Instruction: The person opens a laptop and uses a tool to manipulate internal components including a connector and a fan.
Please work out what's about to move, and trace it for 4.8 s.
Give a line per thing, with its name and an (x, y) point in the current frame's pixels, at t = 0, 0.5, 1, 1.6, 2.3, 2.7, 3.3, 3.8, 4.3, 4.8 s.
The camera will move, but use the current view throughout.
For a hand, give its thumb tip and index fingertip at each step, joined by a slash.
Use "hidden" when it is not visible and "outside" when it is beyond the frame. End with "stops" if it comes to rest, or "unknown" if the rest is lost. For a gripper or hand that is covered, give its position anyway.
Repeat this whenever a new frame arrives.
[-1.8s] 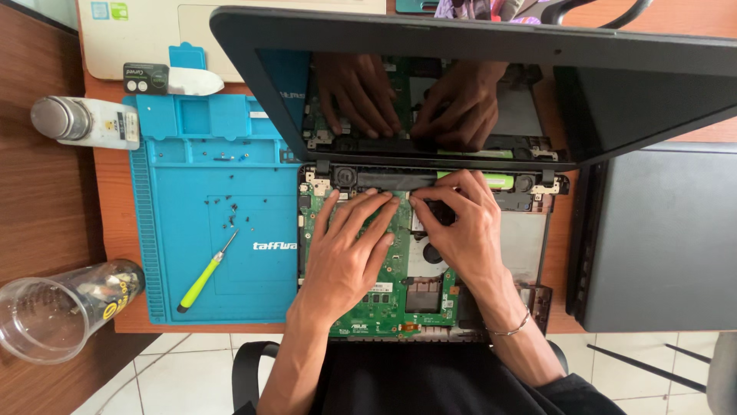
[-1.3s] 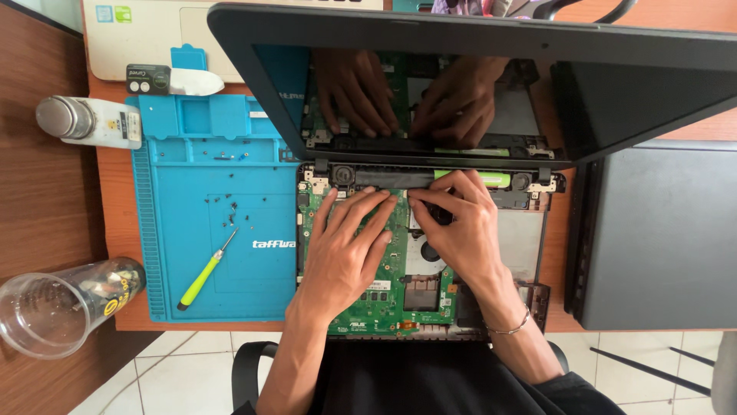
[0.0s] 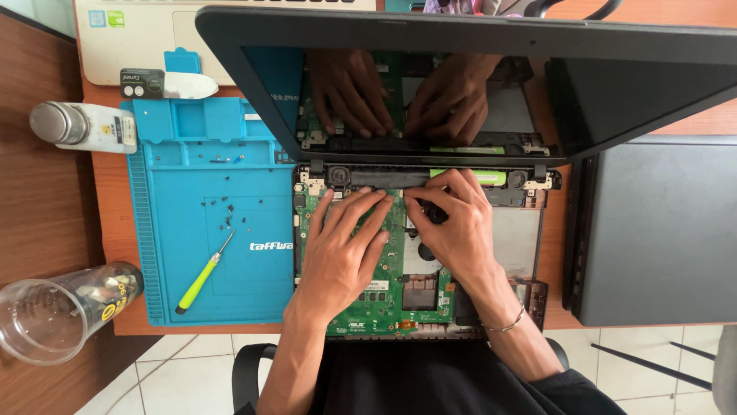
right hand: (409, 201)/(408, 188) (408, 200)/(409, 188) (412, 209)/(404, 198) (411, 235)/(411, 225) (403, 236)/(402, 225) (411, 233)/(410, 222) (408, 228)/(408, 218) (412, 234)/(407, 226) (411, 233)/(406, 226) (409, 233)/(408, 220)

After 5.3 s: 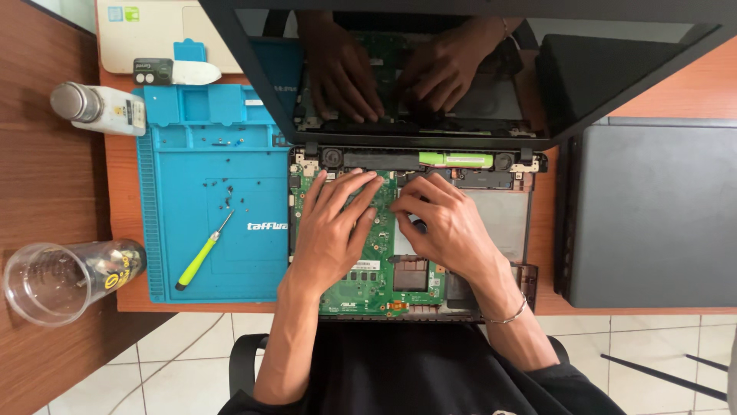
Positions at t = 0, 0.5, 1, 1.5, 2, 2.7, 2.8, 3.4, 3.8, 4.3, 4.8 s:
right hand: (403, 217)/(395, 209) (405, 219)/(394, 209) (405, 219)/(393, 203) (403, 219)/(390, 202) (406, 214)/(392, 199) (431, 205)/(411, 193) (433, 206)/(411, 193) (434, 203)/(415, 189) (431, 206)/(414, 192) (432, 209)/(412, 198) (439, 225)/(413, 204)

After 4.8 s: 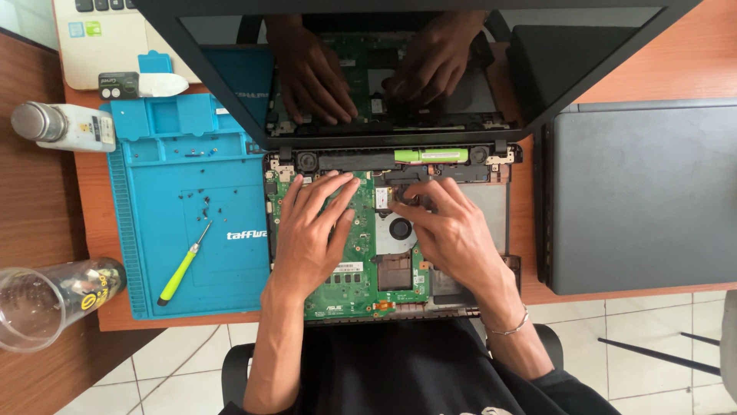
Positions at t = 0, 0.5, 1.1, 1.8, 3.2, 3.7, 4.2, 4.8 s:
right hand: (420, 223)/(393, 204) (416, 217)/(390, 205) (398, 221)/(380, 195) (403, 219)/(388, 197) (394, 226)/(380, 208) (392, 223)/(383, 198) (388, 225)/(380, 194) (401, 217)/(402, 178)

